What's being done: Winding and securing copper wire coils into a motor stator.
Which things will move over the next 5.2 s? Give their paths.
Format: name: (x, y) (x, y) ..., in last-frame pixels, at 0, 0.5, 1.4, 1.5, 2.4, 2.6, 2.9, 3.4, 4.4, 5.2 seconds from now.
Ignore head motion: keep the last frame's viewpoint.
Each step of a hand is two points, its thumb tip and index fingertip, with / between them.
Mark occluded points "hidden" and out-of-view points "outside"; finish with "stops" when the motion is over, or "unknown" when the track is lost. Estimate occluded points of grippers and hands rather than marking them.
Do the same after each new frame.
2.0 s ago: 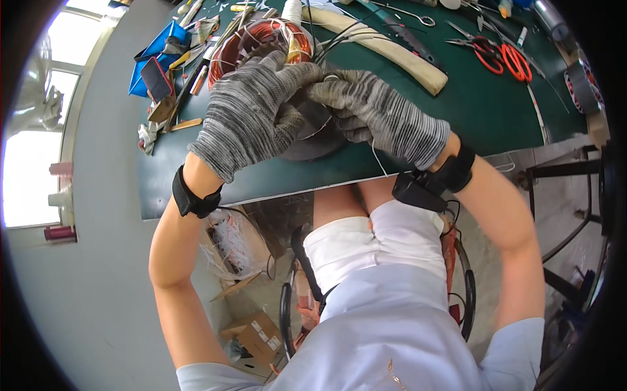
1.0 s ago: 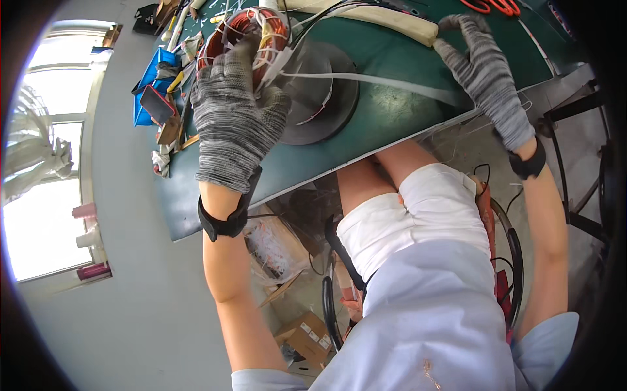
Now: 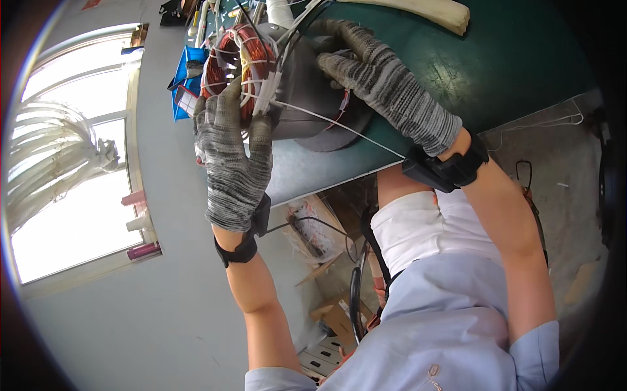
motor stator with copper coils: (272, 86) (263, 84) (258, 88) (260, 87) (259, 84) (280, 76) (246, 94) (267, 90) stops
white lacing cord: (348, 128) (348, 128) (348, 128) (348, 128) (348, 128) (348, 128) (348, 128) (361, 159) (392, 148) (394, 143)
left hand: (255, 120)/(239, 87) (256, 126)/(236, 92) (255, 112)/(246, 101) (252, 112)/(244, 99) (254, 123)/(243, 111) (271, 106)/(247, 88) (249, 113)/(225, 94) (208, 94)/(237, 77) (252, 88)/(266, 67) (279, 86)/(273, 62)
right hand: (319, 60)/(315, 33) (288, 35)/(289, 28) (299, 67)/(284, 42) (293, 61)/(281, 40) (305, 88)/(288, 71) (367, 107)/(351, 86) (576, 119)/(578, 107) (548, 152)/(540, 141) (328, 86)/(335, 78) (315, 86)/(316, 80)

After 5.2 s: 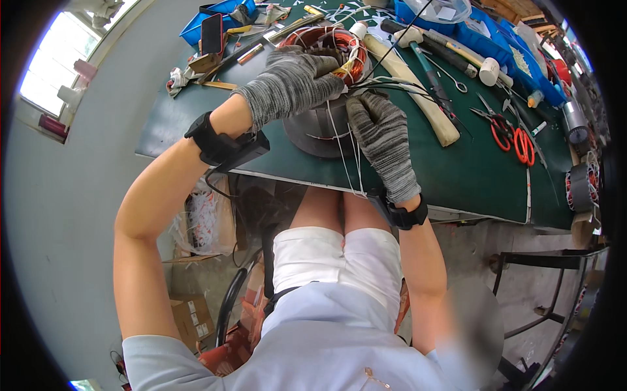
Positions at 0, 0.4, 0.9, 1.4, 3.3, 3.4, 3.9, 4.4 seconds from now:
motor stator with copper coils: (321, 78) (325, 78) (341, 61) (323, 78) (329, 74) (327, 73) (329, 76) (319, 76)
white lacing cord: (349, 181) (349, 180) (356, 153) (385, 121) (421, 186) (409, 184) (365, 160) (368, 119)
left hand: (334, 87)/(336, 70) (312, 81)/(322, 76) (354, 61)/outside (341, 98)/(324, 75) (350, 106)/(329, 79) (353, 103)/(330, 81) (347, 103)/(338, 72) (342, 110)/(360, 92)
right hand: (352, 106)/(351, 104) (346, 102)/(348, 100) (402, 80)/(402, 52) (408, 163)/(395, 136) (450, 297)/(454, 288) (447, 278)/(455, 267) (372, 99)/(360, 103) (376, 145)/(366, 143)

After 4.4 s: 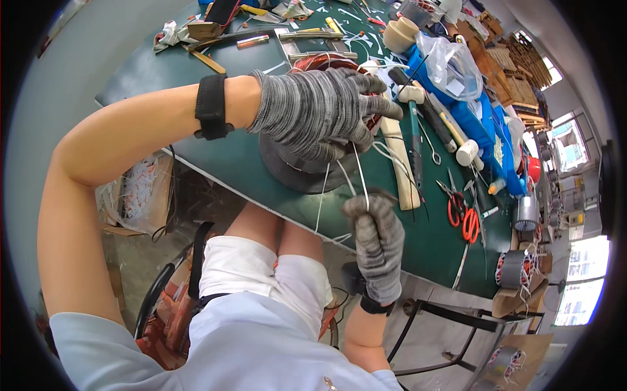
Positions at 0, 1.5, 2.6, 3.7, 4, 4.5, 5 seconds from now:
motor stator with copper coils: (328, 109) (341, 114) (349, 114) (333, 112) (337, 117) (338, 112) (341, 113)
white lacing cord: (360, 176) (315, 226) (336, 186) (311, 204) (320, 196) (359, 243) (358, 189)
left hand: (335, 153)/(361, 144) (330, 142)/(336, 118) (359, 145)/(375, 78) (335, 146)/(334, 108) (341, 136)/(345, 101) (344, 145)/(345, 108) (353, 153)/(345, 116)
right hand: (362, 209)/(352, 202) (371, 309)/(380, 300) (381, 164)/(390, 152) (393, 307)/(399, 291) (337, 239)/(335, 221) (379, 378)/(383, 374) (356, 233)/(364, 214)

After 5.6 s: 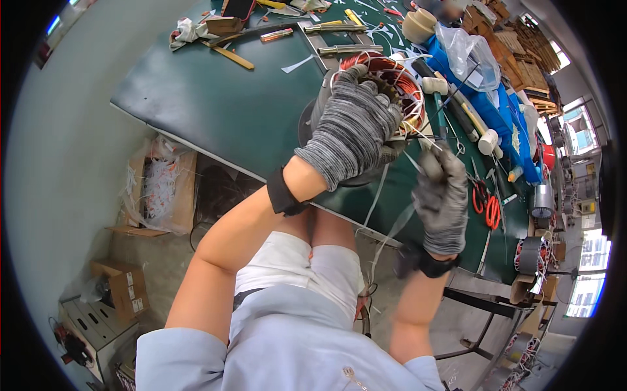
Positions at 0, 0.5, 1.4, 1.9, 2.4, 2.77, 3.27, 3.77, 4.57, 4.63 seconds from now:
motor stator with copper coils: (374, 106) (374, 104) (387, 105) (368, 93) (370, 104) (378, 105) (374, 105) (392, 105) (388, 114) (384, 110)
white lacing cord: (382, 186) (413, 165) (384, 201) (388, 203) (391, 205) (371, 192) (363, 203) (407, 206) (378, 139) (377, 134)
left hand: (394, 145)/(385, 117) (385, 140)/(415, 122) (381, 147)/(391, 110) (348, 111)/(358, 85) (360, 118)/(364, 86) (367, 130)/(389, 101) (407, 137)/(405, 122) (412, 137)/(412, 120) (386, 102)/(375, 95) (384, 100)/(370, 99)
right hand: (438, 152)/(425, 146) (416, 191)/(403, 181) (421, 161)/(402, 167) (370, 156)/(374, 135) (444, 267)/(436, 262) (418, 215)/(405, 211) (437, 164)/(425, 156) (438, 151)/(432, 137) (386, 148)/(407, 119) (377, 139)/(405, 106)

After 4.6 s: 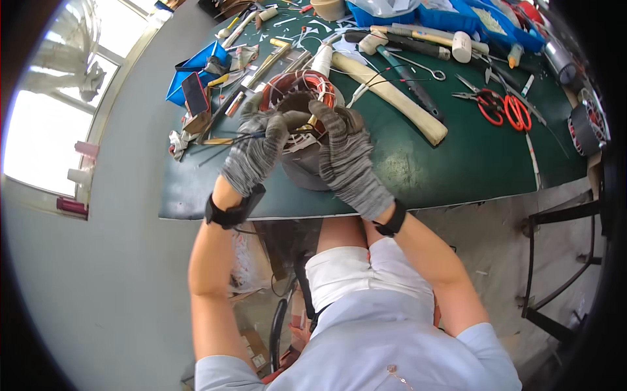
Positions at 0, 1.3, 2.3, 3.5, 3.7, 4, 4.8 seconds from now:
motor stator with copper coils: (302, 119) (298, 124) (276, 144) (269, 129) (279, 126) (278, 125) (303, 123)
white lacing cord: (312, 141) (423, 178) (381, 188) (312, 205) (326, 179) (339, 191) (335, 154)
left hand: (287, 117)/(296, 115) (275, 127)/(309, 120) (236, 92)/(299, 65) (317, 146)/(305, 120) (322, 153)/(315, 130) (325, 141)/(305, 115) (319, 131)/(309, 128)
right hand: (321, 141)/(310, 104) (497, 293)/(499, 284) (499, 241)/(501, 232) (304, 112)/(302, 91) (362, 157)/(348, 152) (357, 151)/(350, 157) (355, 125)/(356, 105)

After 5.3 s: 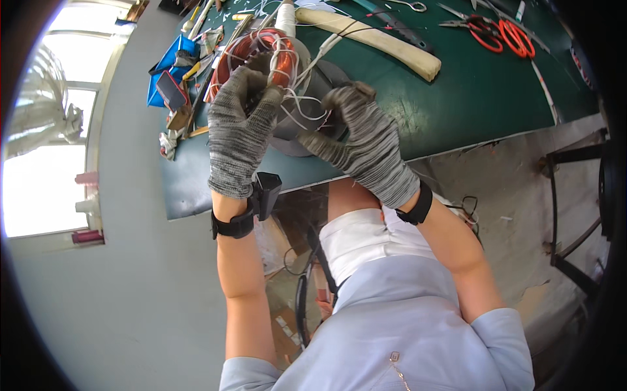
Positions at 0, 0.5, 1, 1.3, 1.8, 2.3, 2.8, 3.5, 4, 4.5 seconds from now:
motor stator with copper coils: (269, 84) (277, 82) (270, 85) (268, 83) (265, 80) (256, 79) (259, 84) (254, 90) stops
white lacing cord: (306, 111) (313, 109) (324, 115) (315, 135) (315, 133) (320, 147) (345, 99) (317, 135) (316, 138) (321, 138)
left hand: (279, 89)/(272, 91) (269, 91)/(265, 90) (268, 90)/(267, 88) (271, 91)/(270, 90) (273, 92)/(268, 91) (261, 100)/(255, 92) (276, 91)/(268, 94) (291, 88)/(277, 85) (283, 83)/(274, 85) (282, 84)/(274, 87)
right hand: (303, 144)/(326, 100) (319, 81)/(309, 79) (375, 117)/(379, 115) (300, 103)/(310, 87) (311, 106)/(309, 89) (307, 104)/(289, 77) (407, 83)/(404, 72) (317, 110)/(309, 79) (320, 106)/(309, 88) (321, 106)/(314, 90)

